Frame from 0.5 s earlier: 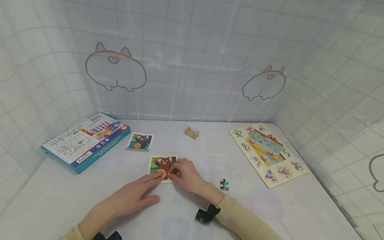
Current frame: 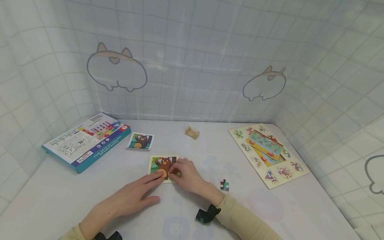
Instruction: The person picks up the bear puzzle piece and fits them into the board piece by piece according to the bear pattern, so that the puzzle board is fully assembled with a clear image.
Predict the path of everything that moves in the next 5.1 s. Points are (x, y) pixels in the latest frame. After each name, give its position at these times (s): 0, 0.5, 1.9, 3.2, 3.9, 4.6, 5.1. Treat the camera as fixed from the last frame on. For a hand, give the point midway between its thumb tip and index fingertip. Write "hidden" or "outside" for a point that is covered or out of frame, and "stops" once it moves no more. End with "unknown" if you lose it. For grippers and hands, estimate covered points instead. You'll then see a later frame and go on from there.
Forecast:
brown and green jigsaw piece: (224, 185) (224, 185) (225, 185) (223, 181) (201, 177) (174, 173) (174, 173)
right hand: (163, 177) (166, 175) (219, 187) (218, 185) (196, 180) (168, 175) (167, 176)

